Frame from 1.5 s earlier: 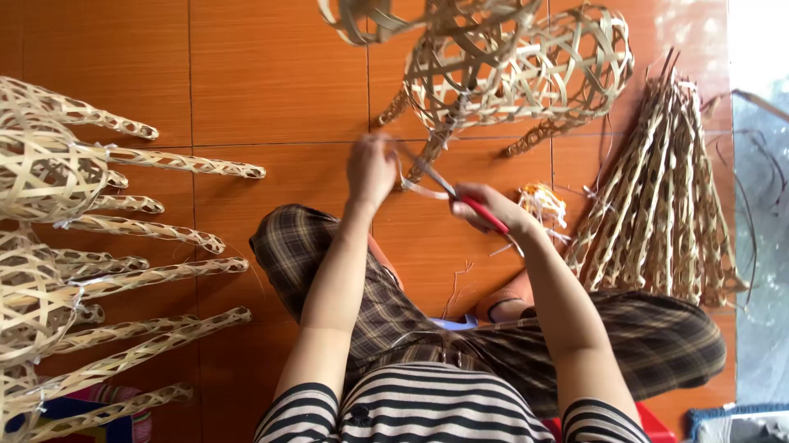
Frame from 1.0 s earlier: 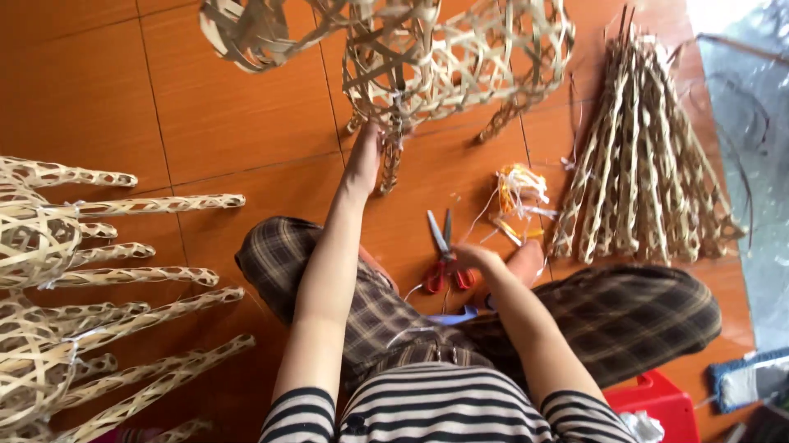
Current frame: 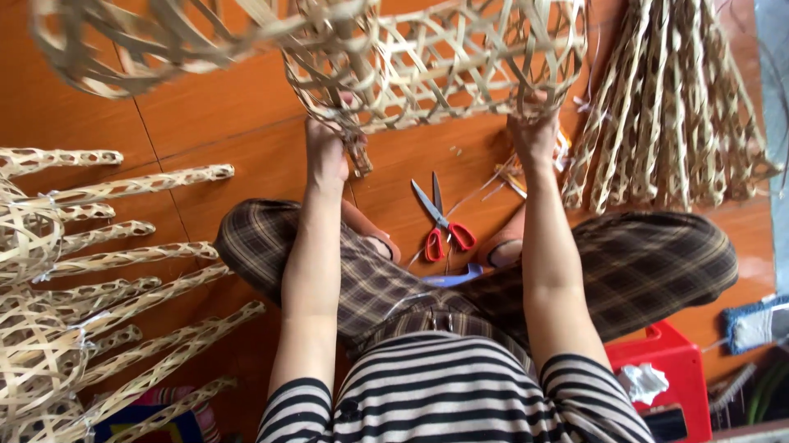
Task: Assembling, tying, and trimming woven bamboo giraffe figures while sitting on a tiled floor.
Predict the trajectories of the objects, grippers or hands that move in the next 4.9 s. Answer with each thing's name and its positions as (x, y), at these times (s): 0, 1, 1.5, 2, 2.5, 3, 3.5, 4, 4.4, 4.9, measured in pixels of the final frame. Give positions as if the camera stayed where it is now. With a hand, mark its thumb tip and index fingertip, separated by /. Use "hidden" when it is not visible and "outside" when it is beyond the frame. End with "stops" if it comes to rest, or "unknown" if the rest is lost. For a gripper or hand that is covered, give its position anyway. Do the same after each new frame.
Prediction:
woven bamboo giraffe figure: (432, 62) (465, 92) (489, 87) (494, 109) (480, 60) (492, 57) (491, 62) (497, 58) (500, 35) (499, 27)
bundle of white and orange ribbons: (542, 162) (542, 162) (542, 162) (542, 162) (542, 162) (542, 162) (542, 162) (542, 162) (542, 162) (526, 209)
left hand: (341, 109)/(349, 100) (329, 104)/(318, 71) (314, 93)/(298, 63) (343, 55)/(333, 33) (373, 42)/(369, 28) (417, 105)/(435, 93) (412, 98)/(426, 107) (411, 91)/(430, 105) (412, 84)/(424, 95) (436, 139)/(436, 141)
right hand: (509, 107)/(528, 91) (529, 24)/(526, 23) (528, 30)/(524, 17) (540, 42)/(541, 26) (560, 93)/(559, 88) (549, 85)/(577, 59) (567, 92)/(583, 71) (545, 111)/(585, 82) (506, 201)/(505, 199) (492, 200)/(497, 206)

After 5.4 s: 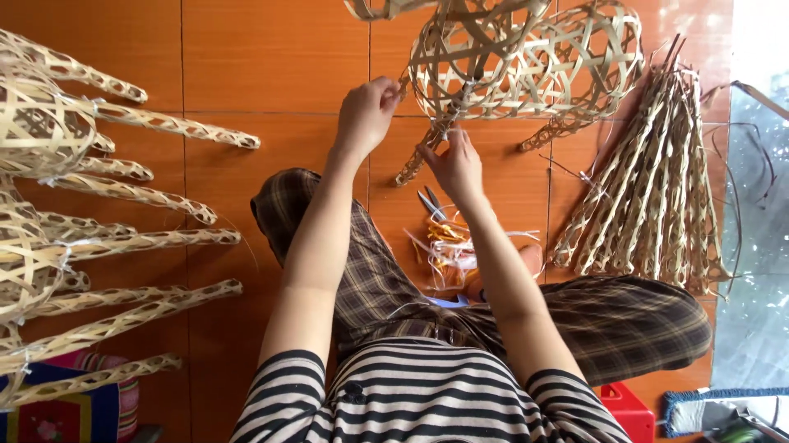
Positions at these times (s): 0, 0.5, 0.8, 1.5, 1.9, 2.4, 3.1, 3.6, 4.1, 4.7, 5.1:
woven bamboo giraffe figure: (512, 64) (544, 93) (544, 96) (525, 125) (533, 100) stops
bundle of white and orange ribbons: (452, 249) (452, 249) (452, 249) (452, 249) (457, 252) (487, 184) (594, 165) (592, 174) (755, 200) (759, 215) (704, 236)
long yellow ribbon strand: hidden hidden hidden hidden hidden hidden (472, 156) (444, 114) (507, 170) (494, 276) (536, 249)
left hand: (397, 95)/(396, 91) (444, 131)/(441, 94) (459, 118)/(458, 100) (449, 119)/(439, 96) (422, 169)/(408, 151) (449, 175)/(458, 151) (449, 164)/(448, 162) (372, 88)/(374, 91) (127, 109)/(162, 123) (389, 121)/(384, 118) (442, 169)/(442, 169)
right hand: (420, 148)/(445, 134) (503, 162)/(514, 115) (512, 144)/(522, 123) (502, 172)/(523, 174) (451, 233)/(455, 231) (503, 177)/(491, 157) (596, 173)/(602, 157) (612, 178)/(623, 168) outside (641, 198)/(661, 195) (432, 178)/(436, 150)

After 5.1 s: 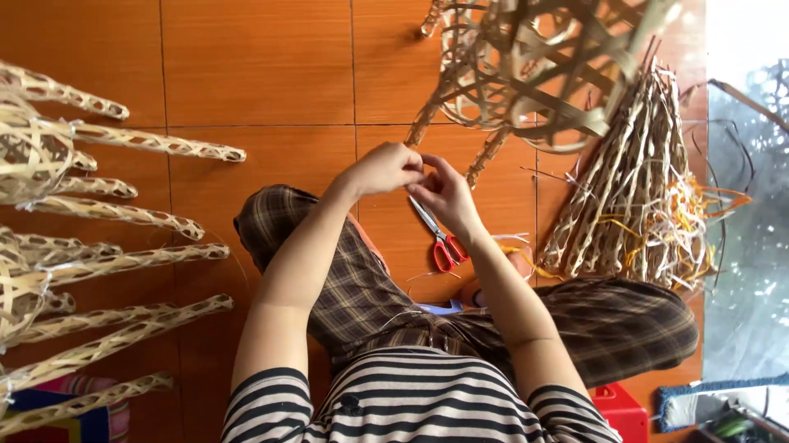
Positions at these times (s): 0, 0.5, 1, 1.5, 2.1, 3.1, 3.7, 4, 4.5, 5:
woven bamboo giraffe figure: (512, 68) (512, 68) (504, 39) (514, 44) (511, 52) (490, 53) (516, 20) (531, 24) (536, 33) (518, 35)
long yellow ribbon strand: (518, 255) (458, 152) (481, 148) (527, 208) (522, 204) (477, 100) (493, 230) (506, 221) (523, 272) (509, 244)
left hand: (421, 178)/(421, 178) (428, 118)/(423, 101) (472, 120)/(461, 108) (465, 117)/(460, 111) (460, 115)/(458, 111) (450, 101)/(458, 95) (420, 77)/(441, 82) (423, 79)/(438, 85) (425, 82)/(442, 89) (422, 83)/(433, 89)
right hand: (410, 188)/(413, 160) (466, 158)/(469, 163) (485, 157)/(489, 159) (489, 145)/(495, 155) (466, 143)/(470, 150) (478, 109)/(483, 101) (458, 100)/(467, 89) (454, 105)/(460, 85) (451, 109)/(447, 92) (440, 120)/(455, 106)

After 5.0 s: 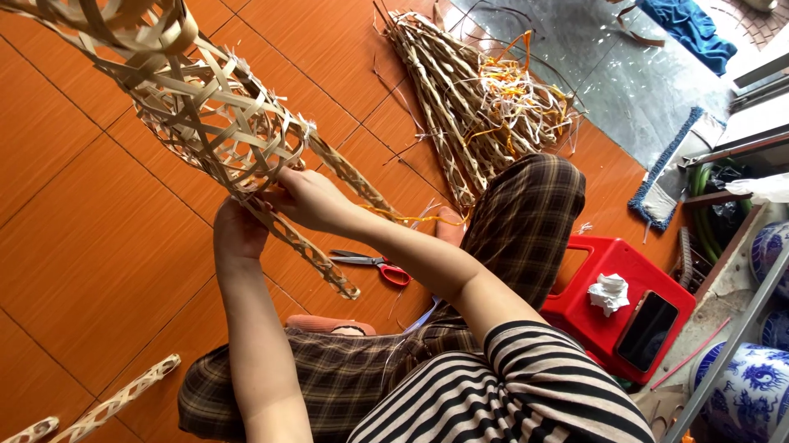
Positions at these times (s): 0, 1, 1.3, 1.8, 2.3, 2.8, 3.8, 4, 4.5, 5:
woven bamboo giraffe figure: (219, 121) (246, 135) (247, 132) (253, 128) (255, 128) stops
long yellow ribbon strand: (401, 217) (360, 193) (365, 191) (363, 182) (371, 176) (368, 180) stops
left hand: (242, 188)/(252, 183) (251, 187)/(264, 181) (277, 206)/(270, 192) (279, 211)/(259, 191) (282, 207)/(265, 190) (286, 208)/(267, 191) (274, 198)/(254, 190) stops
right hand: (266, 200)/(267, 182) (277, 194)/(269, 188) (280, 182)/(275, 176) (289, 209)/(293, 211) (295, 193)/(287, 185) (285, 191)/(283, 186) (284, 192)/(278, 188) (284, 189)/(279, 183) (281, 186)/(289, 177) (279, 189)/(280, 182)

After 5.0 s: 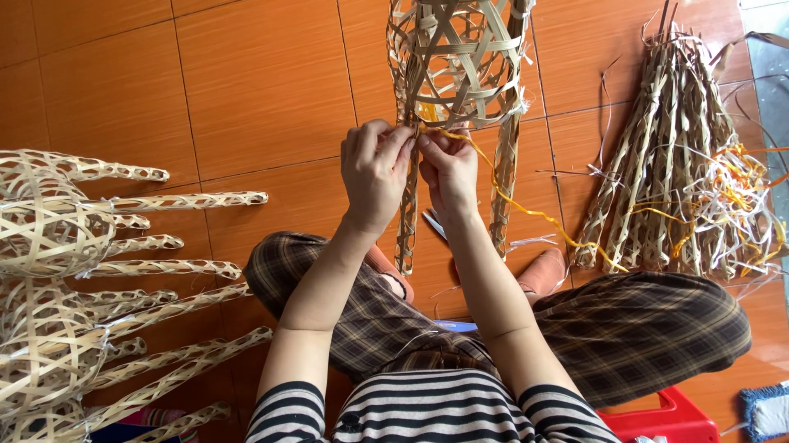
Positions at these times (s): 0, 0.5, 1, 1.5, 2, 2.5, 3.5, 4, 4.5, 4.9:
long yellow ribbon strand: (503, 194) (503, 194) (506, 191) (498, 188) (509, 192) (508, 190) (501, 190) (488, 196) (491, 195) (483, 199)
left hand: (411, 141)/(408, 131) (409, 138)/(403, 137) (412, 138)/(403, 135) (419, 135)/(403, 114) (423, 135)/(405, 114) (423, 137)/(403, 114) (424, 136)/(413, 117) (418, 134)/(400, 106) (406, 136)/(405, 127) (402, 133)/(400, 129)
right hand: (421, 138)/(427, 132) (418, 141)/(425, 132) (429, 132)/(442, 124) (428, 132)/(440, 117) (431, 133)/(441, 114) (431, 132)/(442, 116) (433, 132)/(443, 114) (435, 126)/(440, 119) (427, 128)/(435, 111) (421, 135)/(423, 133)

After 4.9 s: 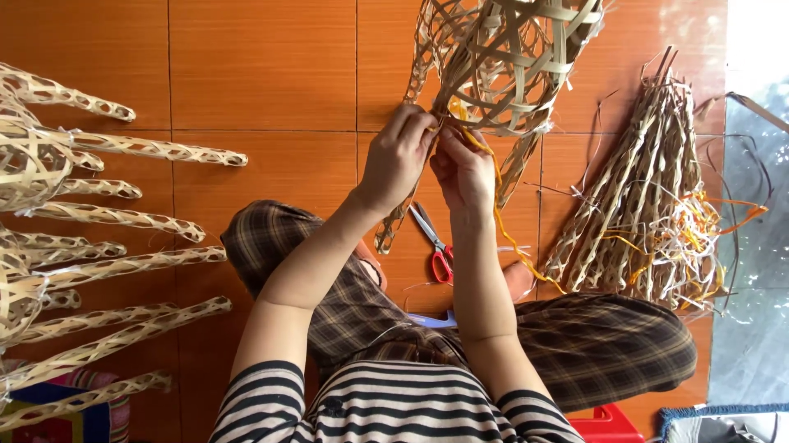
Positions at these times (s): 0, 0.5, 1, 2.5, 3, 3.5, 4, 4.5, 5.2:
woven bamboo giraffe figure: (499, 68) (500, 58) (493, 52) (512, 37) (520, 34) (520, 46) (527, 44) stops
long yellow ribbon strand: (497, 209) (502, 205) (509, 203) (508, 188) (527, 197) (528, 202) (532, 203) (538, 206) (548, 219)
left hand: (432, 127)/(432, 122) (428, 127)/(431, 119) (436, 120)/(429, 96) (442, 115)/(435, 96) (454, 114)/(445, 92) (447, 122)/(450, 99) (460, 129)/(459, 108) (470, 128)/(476, 119) (468, 117)/(469, 104)
right hand: (448, 133)/(450, 131) (452, 125)/(453, 121) (449, 126)/(446, 114) (452, 121)/(450, 110) (467, 127)/(470, 106) (469, 127)/(472, 112) (477, 129)/(489, 122) (478, 136)/(482, 130) (511, 142)/(517, 140)

